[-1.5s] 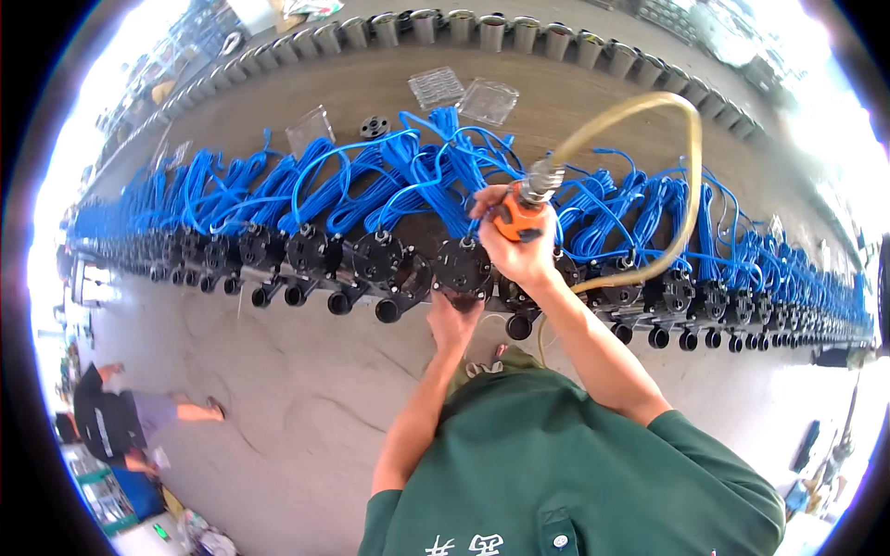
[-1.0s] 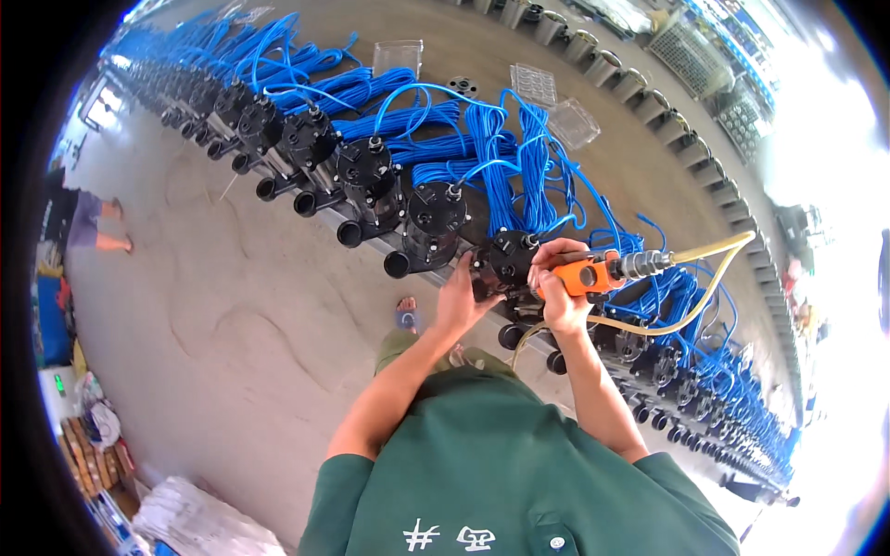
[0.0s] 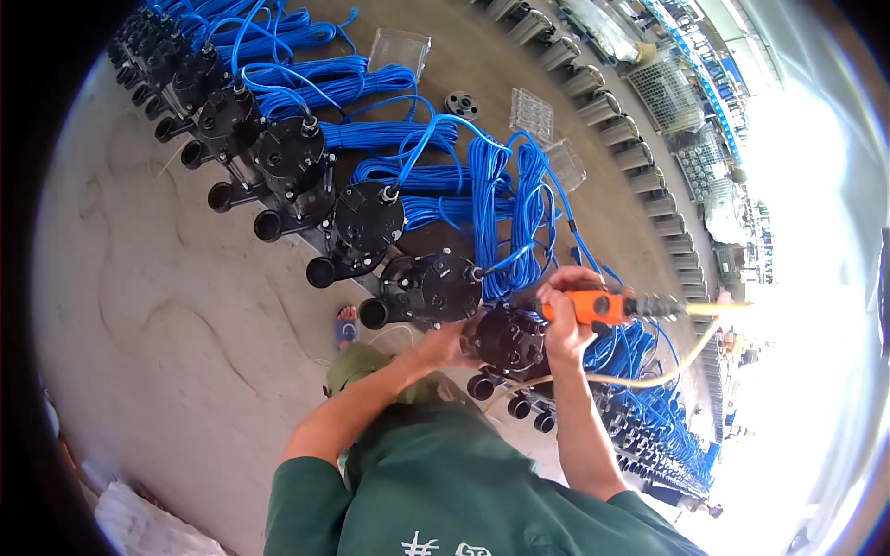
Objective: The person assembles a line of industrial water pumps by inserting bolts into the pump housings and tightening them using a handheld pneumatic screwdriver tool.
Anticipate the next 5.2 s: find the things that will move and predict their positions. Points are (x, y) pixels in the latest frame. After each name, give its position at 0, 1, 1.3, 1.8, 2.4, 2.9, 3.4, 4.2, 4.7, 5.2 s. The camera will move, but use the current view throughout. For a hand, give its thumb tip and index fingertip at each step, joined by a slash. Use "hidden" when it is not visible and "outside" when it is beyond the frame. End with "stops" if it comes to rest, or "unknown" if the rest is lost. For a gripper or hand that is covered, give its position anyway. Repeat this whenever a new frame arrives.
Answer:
orange pneumatic screwdriver with air hose: (591, 307) (631, 393) (638, 399) (589, 387) (628, 438) (645, 443) (656, 415) (643, 400) (649, 395) (624, 378)
left hand: (483, 371)/(481, 302) (474, 358)/(473, 352) (478, 356)/(477, 350) (481, 360)/(480, 355) (586, 295)/(581, 284) (516, 345)/(515, 346) (520, 354)/(520, 350) (503, 334)/(503, 330) (506, 343)/(503, 346) (507, 339)/(506, 338)
right hand: (556, 291)/(570, 277) (605, 390)/(616, 378) (608, 392)/(620, 381) (559, 389)/(567, 375) (611, 413)/(622, 406) (617, 418)/(635, 413) (633, 389)/(642, 392) (621, 376)/(634, 372) (617, 369)/(636, 359) (594, 353)/(605, 342)

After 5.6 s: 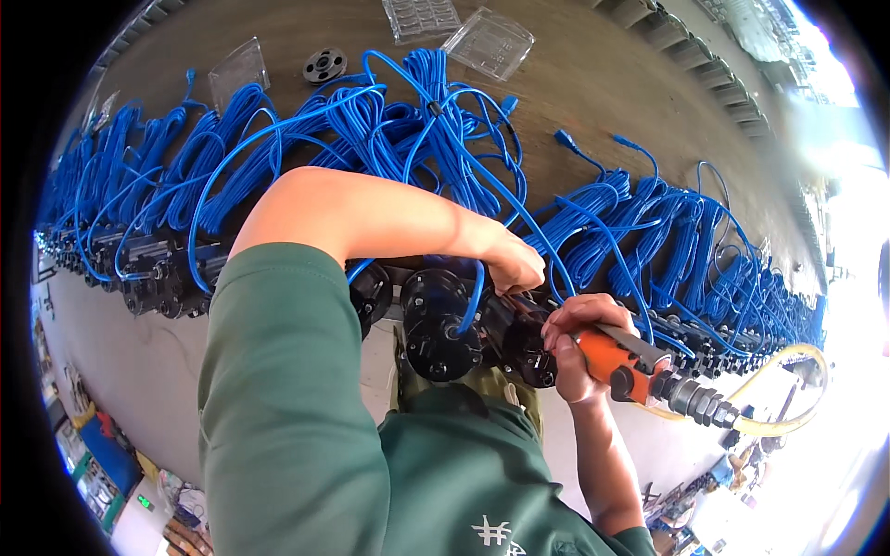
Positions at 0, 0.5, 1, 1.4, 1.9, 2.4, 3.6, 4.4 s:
orange pneumatic screwdriver with air hose: (616, 361) (612, 368) (620, 370) (622, 366) (618, 368) (624, 362) (681, 437) (685, 446)
left hand: (501, 292)/(504, 290) (497, 296)/(496, 288) (504, 294)/(503, 292) (502, 295)/(502, 289) (505, 295)/(505, 290) (503, 295)/(506, 292) (480, 373)/(491, 380) (523, 323)/(533, 324)
right hand: (557, 336)/(577, 311) (555, 338)/(578, 314) (571, 340)/(588, 321) (568, 337)/(589, 315) (569, 339)/(587, 319) (571, 335)/(593, 314) (626, 428)/(649, 410) (638, 425)/(658, 406)

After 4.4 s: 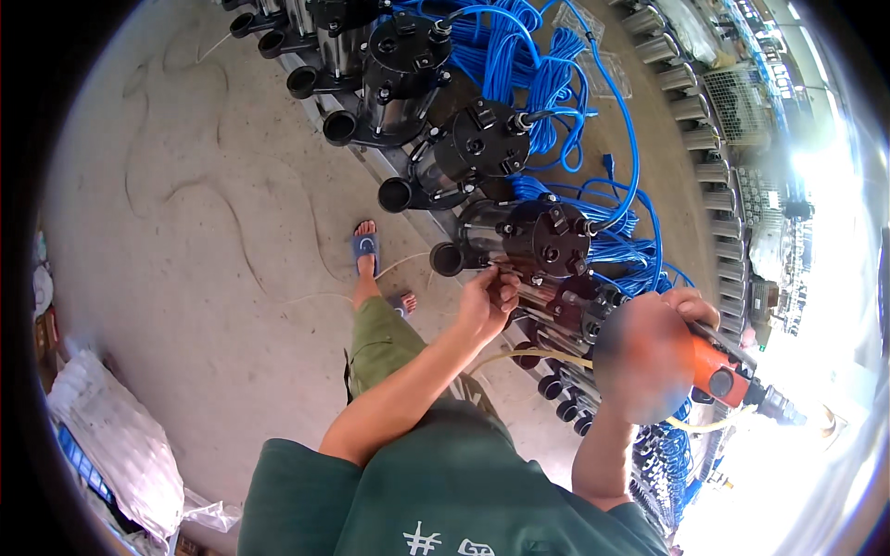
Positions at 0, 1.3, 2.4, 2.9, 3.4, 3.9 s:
orange pneumatic screwdriver with air hose: (709, 367) (652, 316) (684, 264) (663, 294) (632, 308) (740, 301)
left hand: (492, 267)/(503, 271) (487, 264)/(486, 265) (501, 261)/(483, 218) (495, 259)/(484, 204) (498, 271)/(484, 198) (511, 288)/(528, 197)
right hand: (657, 330)/(685, 307) (587, 286)/(608, 256) (661, 237)/(672, 230) (628, 265)/(641, 251) (587, 280)/(610, 255) (687, 254)/(708, 234)

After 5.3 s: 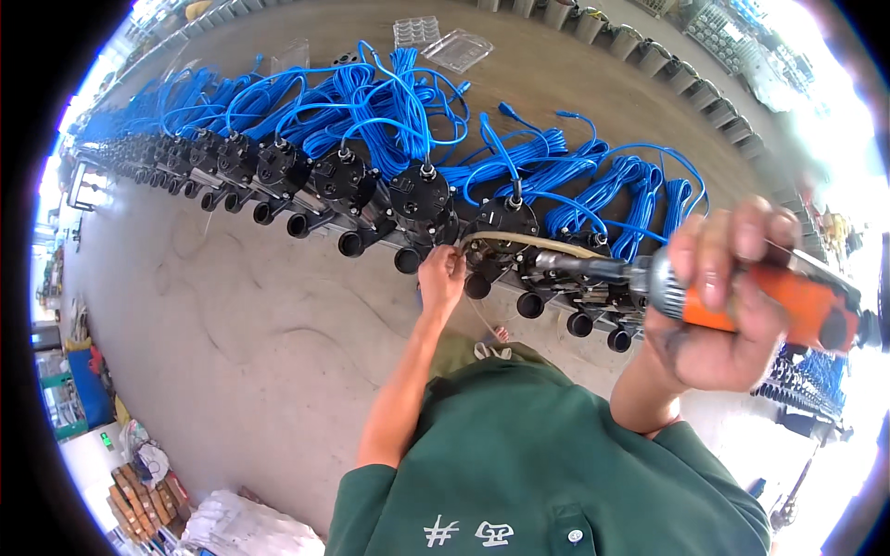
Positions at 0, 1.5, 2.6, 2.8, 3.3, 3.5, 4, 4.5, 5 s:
orange pneumatic screwdriver with air hose: (772, 299) (512, 227) (785, 469) (683, 255) (607, 214) (598, 211) (597, 176) (513, 179) (537, 166)
left hand: (465, 258)/(459, 255) (473, 262)/(473, 258) (509, 233)/(512, 238) (505, 235)/(506, 242) (512, 237)/(513, 241) (514, 236)/(517, 240) (476, 235)/(474, 231) (488, 235)/(480, 228) (488, 229)/(488, 230)
right hand: (746, 302)/(779, 216) (472, 232)/(468, 205) (771, 471)/(795, 466) (646, 247)/(685, 250) (566, 198)/(591, 192) (563, 195)/(589, 191) (550, 173)/(586, 164) (492, 174)/(504, 160) (500, 165)/(526, 154)

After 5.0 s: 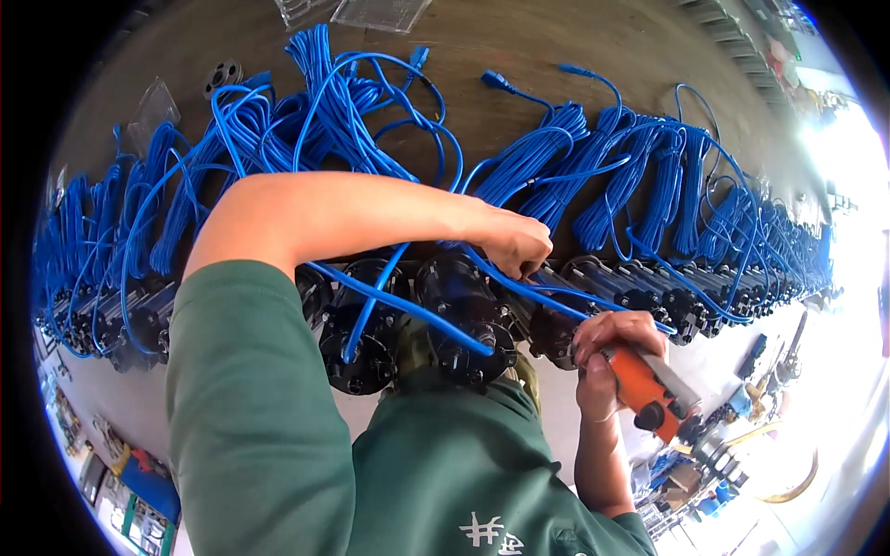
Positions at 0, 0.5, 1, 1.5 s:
orange pneumatic screwdriver with air hose: (645, 388) (638, 378) (708, 490) (717, 474)
left hand: (517, 278)/(515, 274) (518, 278)/(514, 267) (588, 204)/(586, 188) (548, 311)/(561, 310)
right hand: (591, 356)/(618, 321) (585, 342)/(600, 319) (680, 449)/(721, 438) (701, 456)/(732, 438)

